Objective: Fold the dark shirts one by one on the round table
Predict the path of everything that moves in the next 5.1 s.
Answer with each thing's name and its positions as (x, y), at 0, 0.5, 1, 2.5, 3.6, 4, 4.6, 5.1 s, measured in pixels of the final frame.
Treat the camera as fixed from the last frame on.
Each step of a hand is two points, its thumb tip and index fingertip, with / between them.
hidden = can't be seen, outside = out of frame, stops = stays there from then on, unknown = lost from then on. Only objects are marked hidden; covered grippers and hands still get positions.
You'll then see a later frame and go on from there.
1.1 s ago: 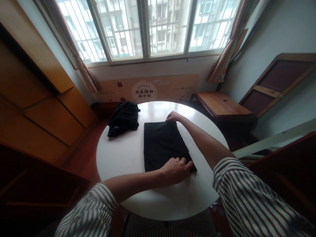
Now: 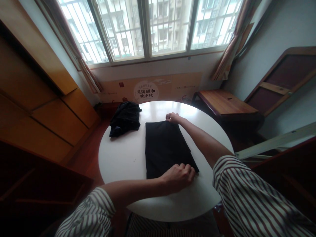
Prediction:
left hand: (189, 175)/(191, 171) (194, 171)/(194, 167) (194, 174)/(196, 169) (185, 167)/(189, 164) (188, 172)/(191, 165) (160, 137)/(157, 145) (151, 123)/(148, 125) (148, 122)/(147, 122)
right hand: (167, 121)/(166, 121) (169, 121)/(171, 120) (170, 120)/(172, 118) (158, 130)/(158, 125) (163, 125)/(161, 122) (154, 132)/(152, 127) (148, 147)/(145, 137) (151, 148)/(148, 138)

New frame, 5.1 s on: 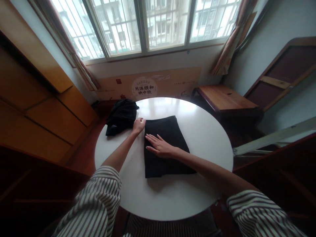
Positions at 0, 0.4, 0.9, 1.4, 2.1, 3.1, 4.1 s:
plain black folded shirt: (166, 144) (165, 143) (166, 146) (166, 145) (167, 145) (205, 134) (202, 135)
left hand: (146, 120)/(145, 120) (158, 141)/(159, 133) (151, 143)/(145, 135) (151, 145)/(145, 138) (158, 177)/(165, 162) (205, 161)/(209, 150) (208, 173)/(204, 152)
right hand: (148, 147)/(145, 136) (169, 170)/(163, 154) (178, 129)/(176, 129) (174, 121)/(177, 116) (168, 119)/(171, 116) (203, 111)/(205, 106) (183, 115)/(185, 112)

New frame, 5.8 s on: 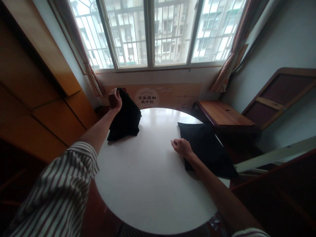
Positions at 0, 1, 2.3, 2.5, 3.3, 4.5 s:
black polo shirt with striped cuffs: (126, 116) (151, 146) (152, 166) (150, 144) (166, 134) (160, 129)
left hand: (126, 84)/(128, 87) (148, 163)/(148, 153) (170, 146)/(173, 144) (155, 110)/(155, 109) (120, 128)/(129, 119) (139, 110)/(140, 108)
right hand: (172, 141)/(175, 147) (174, 144)/(169, 140) (187, 129)/(182, 130) (179, 133)/(171, 136) (208, 138)/(210, 138) (192, 111)/(190, 108)

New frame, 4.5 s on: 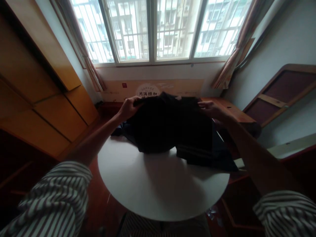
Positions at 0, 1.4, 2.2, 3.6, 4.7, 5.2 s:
black polo shirt with striped cuffs: (163, 125) (159, 132) (162, 147) (163, 153) (161, 140) (165, 142)
left hand: (142, 106)/(144, 104) (153, 144)/(152, 146) (154, 135)/(152, 141) (143, 122)/(142, 124) (134, 106)/(131, 106) (143, 129)/(138, 133)
right hand: (195, 107)/(193, 105) (167, 144)/(170, 127) (163, 158)/(164, 135) (177, 133)/(178, 135) unknown

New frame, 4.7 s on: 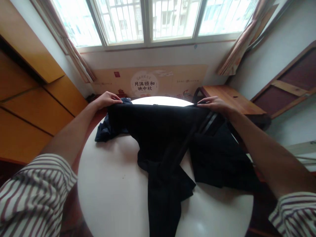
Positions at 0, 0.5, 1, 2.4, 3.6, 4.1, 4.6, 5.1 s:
black polo shirt with striped cuffs: (160, 145) (166, 151) (166, 151) (176, 149) (163, 163) (158, 161) (157, 162) (157, 169)
left hand: (124, 101)/(121, 102) (137, 133)/(132, 137) (149, 151)/(151, 146) (178, 170)/(174, 170) (94, 202)/(105, 198) (149, 109)/(149, 109) (155, 119)/(156, 119) (151, 121)/(150, 111)

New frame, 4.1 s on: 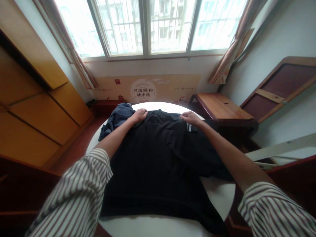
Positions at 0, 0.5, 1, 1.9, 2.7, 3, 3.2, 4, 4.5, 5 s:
black polo shirt with striped cuffs: (156, 161) (155, 162) (155, 168) (153, 165) (153, 162) (153, 161) (154, 161) (153, 159) (153, 158) (153, 165)
left hand: (147, 114)/(147, 114) (152, 122)/(154, 123) (149, 124)/(148, 116) (139, 116)/(143, 113) (145, 124)/(142, 116) (139, 122)/(138, 120) (125, 113)/(124, 110) (131, 209)/(140, 196) (108, 196)/(122, 190) (98, 212)/(103, 212)
right hand: (180, 118)/(179, 120) (166, 114)/(164, 111) (170, 130)/(167, 121) (170, 121)/(168, 119) (179, 119)/(187, 118) (182, 122)/(189, 121) (185, 123)/(189, 121) (178, 216)/(175, 202) (211, 211)/(198, 206) (213, 218)/(208, 221)

